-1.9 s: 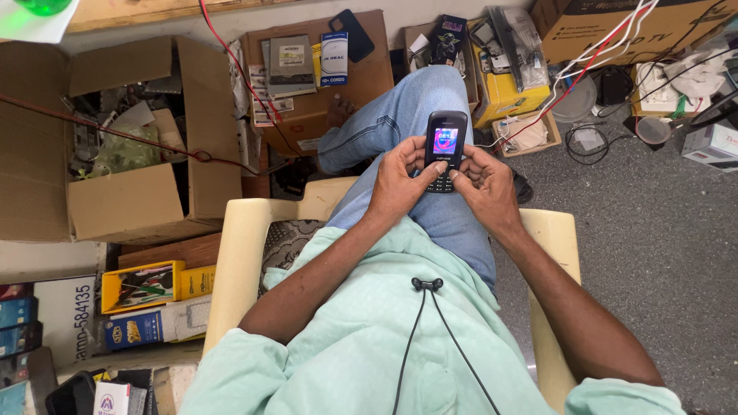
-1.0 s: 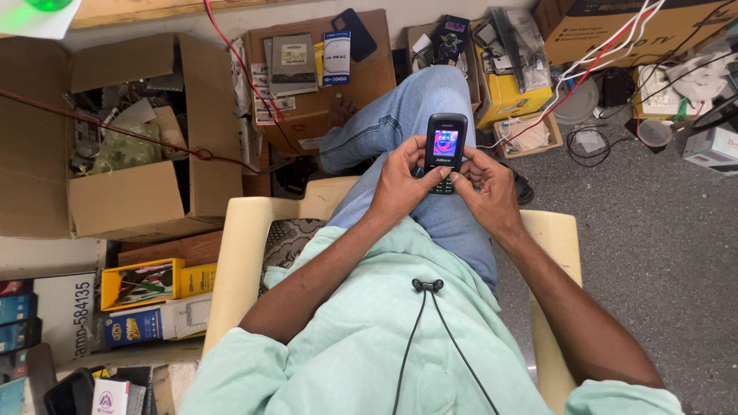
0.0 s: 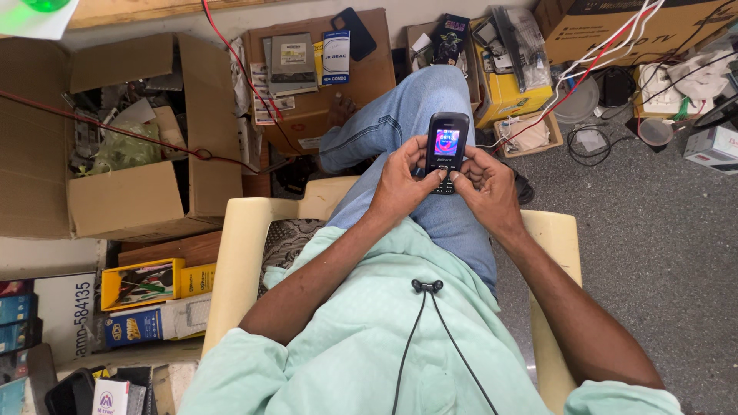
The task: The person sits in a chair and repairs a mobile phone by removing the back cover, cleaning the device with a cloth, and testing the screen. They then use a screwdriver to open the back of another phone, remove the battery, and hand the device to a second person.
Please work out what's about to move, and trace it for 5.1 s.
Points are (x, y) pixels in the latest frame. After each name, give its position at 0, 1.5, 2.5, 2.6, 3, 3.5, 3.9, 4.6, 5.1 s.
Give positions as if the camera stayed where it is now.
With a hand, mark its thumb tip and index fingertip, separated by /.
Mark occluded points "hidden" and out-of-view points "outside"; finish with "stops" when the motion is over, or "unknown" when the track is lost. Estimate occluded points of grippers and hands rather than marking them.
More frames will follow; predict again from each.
left hand: (444, 174)/(440, 143) (448, 170)/(444, 139) (446, 170)/(444, 141) (446, 170)/(444, 143) (447, 167)/(446, 141) (444, 165)/(442, 139) (444, 167)/(443, 138) (439, 155)/(445, 138) (440, 158)/(449, 145)
right hand: (453, 176)/(452, 151) (455, 172)/(454, 147) (454, 173)/(453, 154) (454, 173)/(453, 154) (457, 172)/(456, 147) (456, 170)/(452, 145) (456, 171)/(453, 144) (458, 169)/(457, 144) (466, 160)/(459, 154)

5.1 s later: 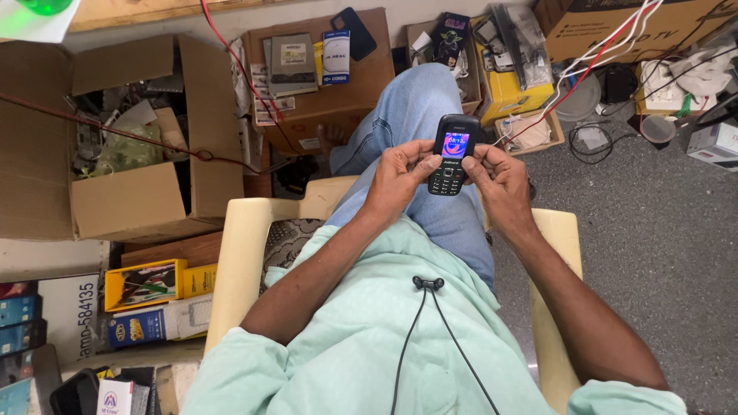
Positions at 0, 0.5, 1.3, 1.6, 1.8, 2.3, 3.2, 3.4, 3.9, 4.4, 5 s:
black keypad mobile phone: (453, 154) (451, 150) (450, 152) (450, 153) (434, 149) (438, 160) (429, 153) (437, 151) (433, 153) (433, 155) (438, 150)
flat black phone cover piece: hidden hidden hidden hidden hidden hidden (498, 135) (443, 165) (456, 152) (430, 174) (432, 169)
left hand: (438, 160)/(447, 147) (438, 155)/(443, 141) (437, 155)/(443, 140) (437, 155)/(443, 141) (423, 145)/(444, 134) (417, 145)/(450, 158) (403, 128)/(450, 130) (410, 131)/(452, 138) (407, 132)/(450, 140) (408, 135)/(448, 146) (418, 128)/(453, 137)
right hand: (465, 162)/(458, 155) (461, 168)/(458, 150) (459, 173)/(456, 150) (458, 174)/(455, 148) (444, 181)/(446, 148) (460, 172)/(452, 140) (513, 133)/(514, 122) (460, 164)/(460, 147) (472, 145)/(473, 133) (441, 167)/(439, 155) (450, 163)/(450, 148)

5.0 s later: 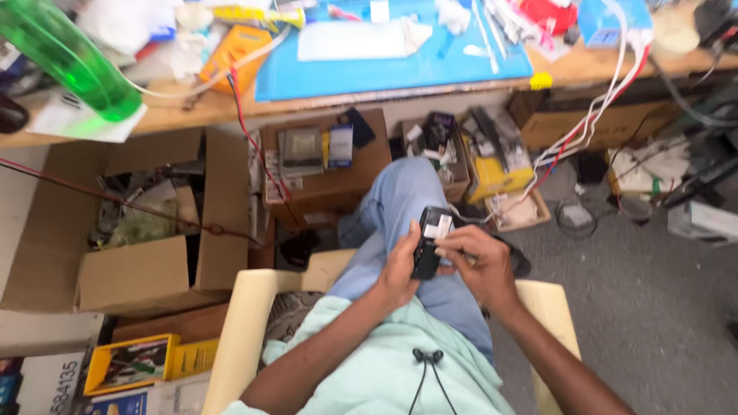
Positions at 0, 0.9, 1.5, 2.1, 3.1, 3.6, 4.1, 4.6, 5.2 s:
black keypad mobile phone: (430, 242) (400, 129) (406, 101) (397, 119) (385, 112) (385, 112) (385, 112) (385, 112) (388, 127)
flat black phone cover piece: (427, 258) (419, 144) stops
black and silver screwdriver: hidden (522, 99) (522, 99) (510, 79) (446, 54) (397, 70) (396, 70) (394, 74) (417, 104)
left hand: (412, 224)/(442, 231) (367, 131)/(353, 109) (363, 136)/(363, 88) (383, 154)/(374, 110) (364, 94)/(360, 97) (359, 154)/(351, 121) (350, 132)/(346, 108) (352, 137)/(342, 110) (385, 181)/(367, 120)
right hand: (442, 254)/(440, 241) (419, 162)/(422, 121) (551, 89)/(550, 82) (524, 104)/(515, 89) (434, 74)/(436, 57) (385, 76)/(389, 63) (382, 75)/(386, 62) (381, 82)/(384, 67) (401, 105)/(420, 67)

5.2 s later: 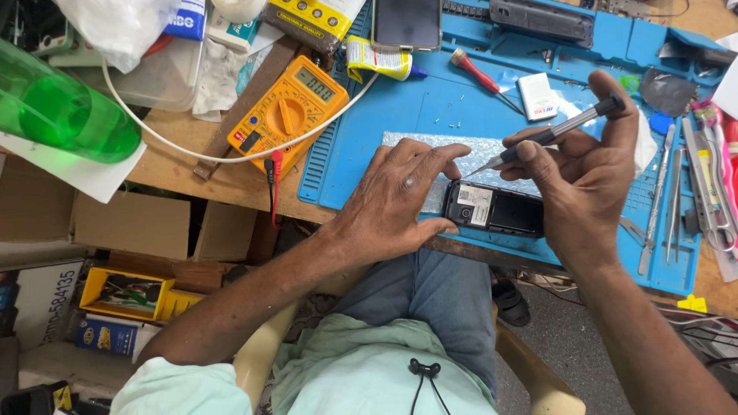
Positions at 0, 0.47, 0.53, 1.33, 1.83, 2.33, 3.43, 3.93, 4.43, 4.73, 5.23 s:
black keypad mobile phone: (495, 210) (496, 213) (495, 213) (491, 209) (492, 207) (491, 206) (495, 189) (507, 206) (502, 210) (499, 205) (497, 204)
black and silver screwdriver: (547, 136) (537, 143) (536, 143) (544, 147) (542, 155) (539, 159) (510, 136) (584, 96) (586, 105) (588, 111) (591, 124)
red-handled screwdriver: (489, 84) (489, 84) (489, 84) (489, 84) (489, 84) (489, 84) (489, 84) (489, 84) (538, 78) (523, 150) (507, 161)
left hand: (446, 235)/(464, 148) (448, 235)/(463, 152) (448, 235)/(463, 152) (451, 232)/(456, 177) (449, 228)/(457, 157) (451, 227)/(455, 162) (453, 214)/(451, 146) (453, 226)/(455, 166) stops
right hand: (527, 143)/(594, 88) (519, 151)/(586, 95) (518, 152)/(586, 96) (521, 153)/(603, 100) (517, 163)/(607, 107) (514, 169)/(605, 119) (477, 159)/(498, 97) (573, 121)/(585, 72) (525, 85)/(558, 11) (513, 159)/(575, 103) (500, 171)/(540, 124)

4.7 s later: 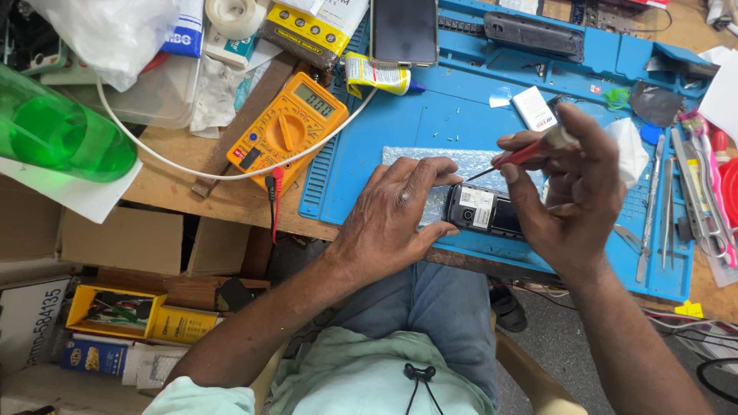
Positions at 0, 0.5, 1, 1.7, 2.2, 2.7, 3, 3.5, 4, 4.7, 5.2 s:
black and silver screwdriver: (580, 118) (584, 132) stops
red-handled screwdriver: (518, 157) (502, 168) (488, 172) (474, 166) (478, 169) (484, 159) (492, 158) (505, 103) (504, 102) (582, 177) (572, 187)
right hand: (508, 165)/(567, 110) (496, 178)/(534, 131) (479, 187)/(490, 140) (473, 177)/(470, 135) (471, 179)/(471, 139) (471, 163)/(479, 118) (487, 158)/(508, 112) (489, 113)/(521, 54) (490, 107)/(526, 46) (562, 173)/(650, 139) (557, 188)/(628, 158)

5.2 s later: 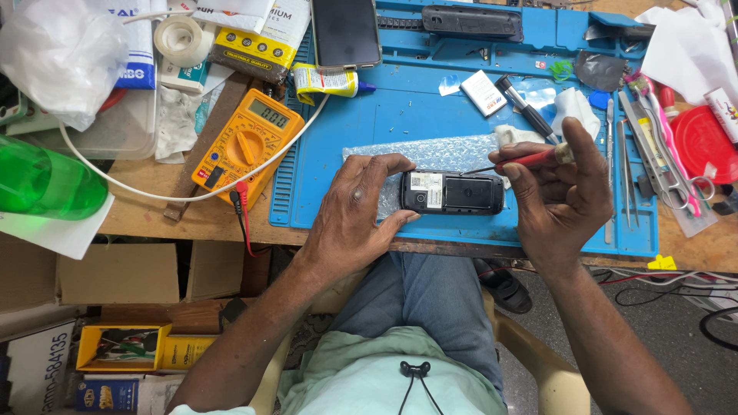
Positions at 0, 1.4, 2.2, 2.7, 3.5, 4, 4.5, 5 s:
black keypad mobile phone: (452, 193) (451, 191) (452, 195) (423, 190) (490, 177) (436, 179) (429, 173) (439, 185)
red-handled screwdriver: (521, 163) (483, 159) (498, 148) (527, 133) (574, 108) (438, 82) (438, 82) (446, 94)
left hand: (414, 218)/(406, 166) (414, 218)/(406, 166) (414, 220)/(406, 166) (383, 216)/(376, 171) (437, 197)/(434, 153) (379, 178)/(363, 129) (398, 197)/(381, 132) (406, 204)/(386, 137)
right hand: (512, 166)/(566, 128) (469, 163)/(478, 125) (473, 162)/(485, 119) (453, 161)/(444, 119) (554, 134)/(566, 111) (424, 88)/(439, 25) (423, 89)/(449, 31) (433, 100)/(458, 48)

